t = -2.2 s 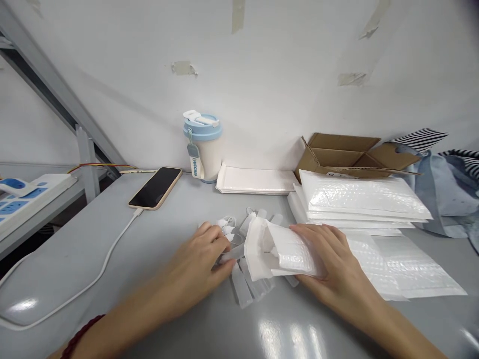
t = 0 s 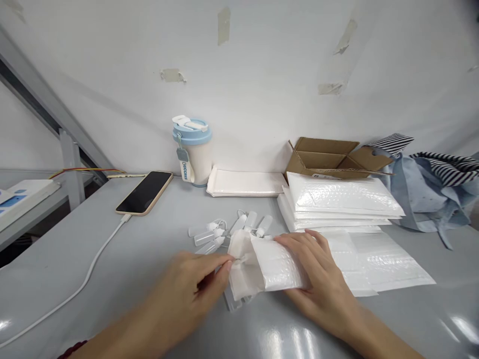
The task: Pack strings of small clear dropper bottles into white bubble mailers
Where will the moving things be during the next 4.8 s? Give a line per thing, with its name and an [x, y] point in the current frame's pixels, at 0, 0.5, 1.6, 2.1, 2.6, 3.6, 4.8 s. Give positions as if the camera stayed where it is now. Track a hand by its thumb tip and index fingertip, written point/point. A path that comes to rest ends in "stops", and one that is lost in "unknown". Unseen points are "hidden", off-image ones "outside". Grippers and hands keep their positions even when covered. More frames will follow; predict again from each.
small clear dropper bottle: [211, 246] [211, 246] [215, 241] [233, 245] [246, 265] [247, 246] hidden
right hand: [287, 269]/[275, 242] [286, 270]/[274, 243] [287, 261]/[280, 237] [289, 263]/[281, 238] [285, 273]/[272, 248] [293, 268]/[280, 243] [282, 276]/[270, 251]

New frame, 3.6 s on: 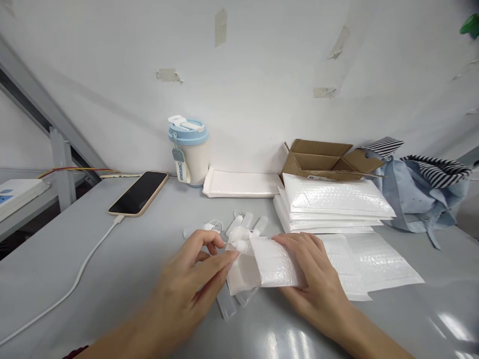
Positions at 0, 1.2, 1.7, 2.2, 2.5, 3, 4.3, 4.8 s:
white bubble mailer: [296, 264] [296, 272] [293, 282] [294, 280] [292, 271] [291, 278] [340, 263] [383, 256]
left hand: [222, 262]/[240, 257] [230, 281]/[247, 290] [236, 284]/[245, 309] unknown
right hand: [287, 269]/[275, 244] [277, 277]/[265, 252] [274, 288]/[261, 261] [278, 283]/[264, 257] [283, 277]/[269, 248] [280, 280]/[259, 249] [295, 303]/[287, 316] [290, 307]/[276, 303]

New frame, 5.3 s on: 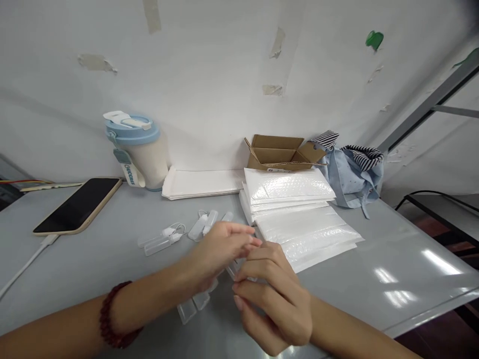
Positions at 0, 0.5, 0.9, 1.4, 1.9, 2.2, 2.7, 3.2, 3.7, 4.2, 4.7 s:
white bubble mailer: [204, 182] [210, 180] [208, 178] [162, 189] [200, 222] [202, 224] [229, 268] [237, 263] [266, 251] [257, 248] [256, 248]
small clear dropper bottle: [154, 237] [154, 237] [154, 237] [154, 237] [154, 237] [154, 237] [154, 237] [154, 237] [158, 241] [180, 237] [192, 242]
left hand: [256, 234]/[259, 237] [203, 189]/[203, 183] [206, 195]/[206, 188] [167, 199]/[183, 198] [171, 264]/[191, 248] [151, 236]/[168, 224] [203, 320]/[220, 274] unknown
right hand: [247, 294]/[238, 298] [239, 278]/[235, 285] [239, 276]/[235, 283] [251, 222]/[266, 200] [267, 239]/[235, 216] [269, 237]/[239, 210] [246, 275]/[214, 245] [266, 252]/[232, 240] [263, 253]/[239, 231] [261, 252]/[241, 225] [257, 251]/[240, 228]

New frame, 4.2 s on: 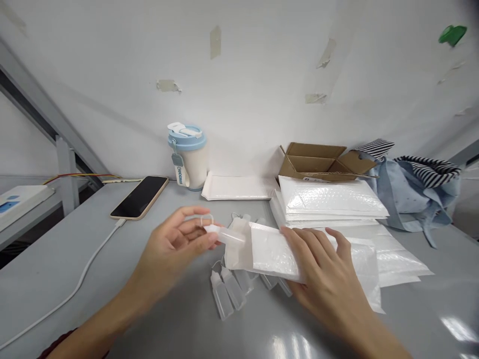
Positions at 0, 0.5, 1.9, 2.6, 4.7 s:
small clear dropper bottle: [225, 235] [237, 242] [238, 241] [239, 244] hidden
small clear dropper bottle: [222, 297] [222, 297] [222, 297] [222, 297] [207, 280]
left hand: [215, 230]/[210, 215] [225, 246]/[228, 233] [225, 243]/[224, 246] [220, 247]/[236, 247] [205, 284]/[221, 266]
right hand: [303, 264]/[283, 232] [299, 262]/[281, 235] [299, 262]/[284, 235] [298, 265]/[282, 238] [297, 255]/[289, 230]

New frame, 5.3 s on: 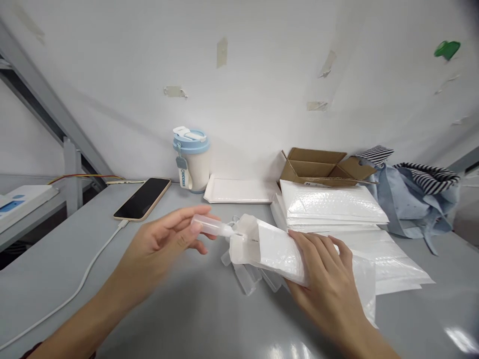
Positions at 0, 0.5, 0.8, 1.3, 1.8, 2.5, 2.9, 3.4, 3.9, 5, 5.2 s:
white bubble mailer: [303, 258] [301, 263] [301, 265] [311, 269] [312, 273] [300, 286] [286, 273] [247, 313] [263, 325] [236, 265] [233, 283]
small clear dropper bottle: [212, 227] [237, 244] [237, 242] [242, 250] hidden hidden hidden hidden hidden hidden hidden
left hand: [201, 221]/[210, 211] [222, 251]/[223, 253] [222, 247]/[227, 247] [240, 274]/[246, 255] [232, 271]/[261, 260] [239, 289]/[260, 288] [222, 281]/[255, 272] [203, 247]/[209, 268] [210, 258]/[216, 273] [203, 215]/[200, 200] [214, 226]/[222, 223]
right hand: [298, 261]/[289, 236] [298, 268]/[286, 241] [296, 268]/[284, 244] [293, 265]/[283, 245] [299, 275]/[281, 248] [294, 287]/[277, 252] [287, 291]/[282, 252] [265, 297]/[255, 264] [262, 260]/[261, 266] [261, 238]/[262, 246] [253, 240]/[254, 234]

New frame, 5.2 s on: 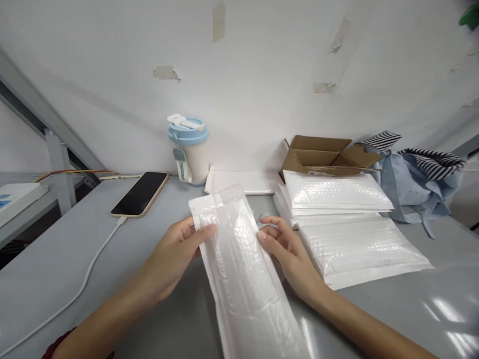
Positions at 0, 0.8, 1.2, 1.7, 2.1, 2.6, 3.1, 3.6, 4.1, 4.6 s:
white bubble mailer: [243, 279] [252, 305] [258, 313] [285, 329] [413, 238] [390, 239] [381, 238] stops
left hand: [219, 221]/[226, 217] [222, 243]/[224, 248] [216, 264]/[220, 258] [226, 234]/[229, 241] [248, 205]/[238, 221] [326, 219]/[322, 224] [303, 217]/[297, 222] [244, 190]/[244, 183] [247, 196]/[248, 188] [236, 189]/[242, 186]
right hand: [260, 233]/[259, 226] [259, 235]/[254, 225] [263, 239]/[259, 240] [261, 252]/[248, 243] [262, 246]/[246, 254] [247, 339]/[232, 319] [252, 334]/[238, 320] [254, 329]/[234, 315] [252, 333]/[234, 319] [263, 295]/[246, 284]

